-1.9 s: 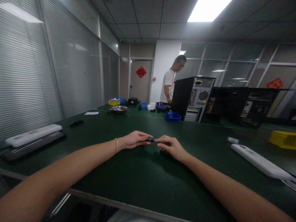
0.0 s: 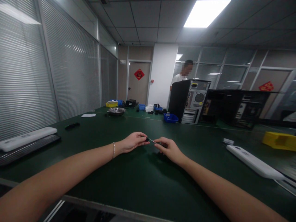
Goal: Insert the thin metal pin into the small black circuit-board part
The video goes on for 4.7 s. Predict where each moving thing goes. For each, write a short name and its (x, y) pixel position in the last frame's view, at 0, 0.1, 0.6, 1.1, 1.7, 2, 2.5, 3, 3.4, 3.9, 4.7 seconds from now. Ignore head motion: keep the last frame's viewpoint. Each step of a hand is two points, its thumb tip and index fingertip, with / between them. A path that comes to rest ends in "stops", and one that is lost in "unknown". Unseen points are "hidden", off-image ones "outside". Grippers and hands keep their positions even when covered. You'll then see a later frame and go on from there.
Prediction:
small black circuit-board part: (148, 139) (148, 141) (150, 144) (149, 144) (149, 143) (150, 144) (151, 143) (151, 144) (152, 145) (152, 143) (152, 147)
left hand: (147, 139)/(148, 137) (149, 141)/(149, 139) (152, 145)/(152, 143) (153, 148)/(153, 144) (151, 148)/(152, 141) (153, 145)/(153, 144) (151, 144)/(151, 139) (152, 148)/(152, 143) (153, 148)/(152, 143) (153, 147)/(153, 140) (152, 148)/(154, 143)

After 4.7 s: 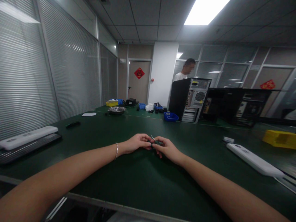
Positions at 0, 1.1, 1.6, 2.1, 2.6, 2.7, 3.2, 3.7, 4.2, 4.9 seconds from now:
small black circuit-board part: (152, 145) (152, 146) (152, 146) (152, 145) (151, 140) (150, 140) (150, 139) (150, 141) (149, 139) (150, 142)
left hand: (152, 146)/(154, 141) (152, 146)/(154, 142) (152, 146)/(155, 142) (152, 146)/(154, 142) (151, 141)/(152, 138) (150, 140)/(151, 137) (150, 141)/(149, 137) (150, 143)/(149, 139) stops
right hand: (152, 145)/(151, 144) (153, 145)/(151, 144) (152, 145)/(151, 144) (152, 145)/(151, 144) (156, 142)/(154, 138) (156, 142)/(153, 139) (156, 143)/(153, 142) (155, 144)/(153, 145) stops

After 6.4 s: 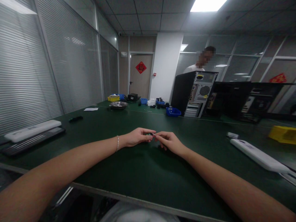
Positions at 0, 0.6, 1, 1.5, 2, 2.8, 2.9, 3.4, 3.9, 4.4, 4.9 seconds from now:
thin metal pin tool with dark handle: (159, 137) (160, 136) (160, 136) (161, 136) (160, 136) (160, 136) (160, 136) (161, 136) (162, 135) (162, 135) (157, 143)
small black circuit-board part: (152, 135) (151, 134) (152, 134) (152, 133) (152, 134) (152, 133) (152, 134) (152, 134) (149, 135) (146, 136) (148, 141)
left hand: (153, 138)/(157, 132) (152, 137)/(155, 133) (153, 136)/(156, 131) (153, 135)/(155, 131) (154, 135)/(155, 132) (153, 134)/(154, 131) (154, 135)/(155, 132) (152, 133)/(154, 132) (152, 142)/(154, 147) (151, 142)/(153, 138) (149, 149)/(153, 141)
right hand: (156, 137)/(154, 140) (157, 138)/(154, 136) (158, 138)/(155, 137) (158, 137)/(154, 134) (158, 137)/(154, 135) (158, 137)/(155, 136) (158, 138)/(155, 137) (158, 138)/(154, 137) (160, 136)/(157, 134) (160, 136)/(156, 134) (152, 148)/(153, 144)

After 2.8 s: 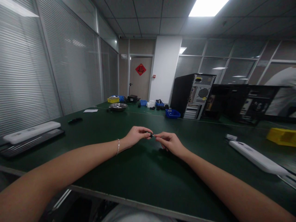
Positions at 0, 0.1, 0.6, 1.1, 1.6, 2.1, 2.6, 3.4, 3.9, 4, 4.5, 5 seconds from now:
thin metal pin tool with dark handle: (160, 138) (160, 138) (160, 138) (161, 137) (161, 137) (156, 145) (162, 136) (161, 138) (159, 138) (158, 138) (162, 136) (163, 136)
small black circuit-board part: (151, 135) (152, 136) (151, 136) (148, 137) (145, 138) (147, 143) (149, 133) (152, 135) (152, 134) (152, 134) (134, 114) (117, 111)
tiny green circuit board: hidden hidden hidden hidden (151, 146) (152, 148) (154, 138) (153, 137) hidden hidden hidden hidden
left hand: (153, 136)/(154, 133) (153, 137)/(154, 134) (151, 135)/(153, 134) (152, 143)/(153, 149) (150, 144)/(152, 140) (148, 151)/(153, 143) (150, 141)/(153, 132) (155, 144)/(156, 134) (154, 139)/(156, 132) (154, 135)/(156, 130) (134, 116)/(136, 115) (116, 109)/(119, 110)
right hand: (157, 139)/(154, 138) (157, 140)/(154, 138) (157, 140)/(154, 139) (160, 138)/(156, 136) (159, 138)/(156, 136) (151, 150)/(152, 146) (156, 139)/(155, 136) (155, 139)/(153, 134) (155, 139)/(154, 134) (155, 138)/(154, 134) (158, 137)/(155, 130) (159, 138)/(157, 133)

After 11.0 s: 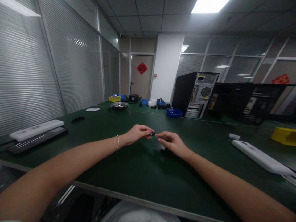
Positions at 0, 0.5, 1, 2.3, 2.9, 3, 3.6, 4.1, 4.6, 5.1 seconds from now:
left hand: (152, 133)/(155, 132) (153, 134)/(155, 133) (153, 133)/(155, 132) (153, 134)/(156, 130) (152, 132)/(154, 130) (152, 133)/(154, 131) (151, 134)/(153, 133) (152, 134)/(154, 133) (151, 138)/(152, 137) (150, 139)/(149, 137)

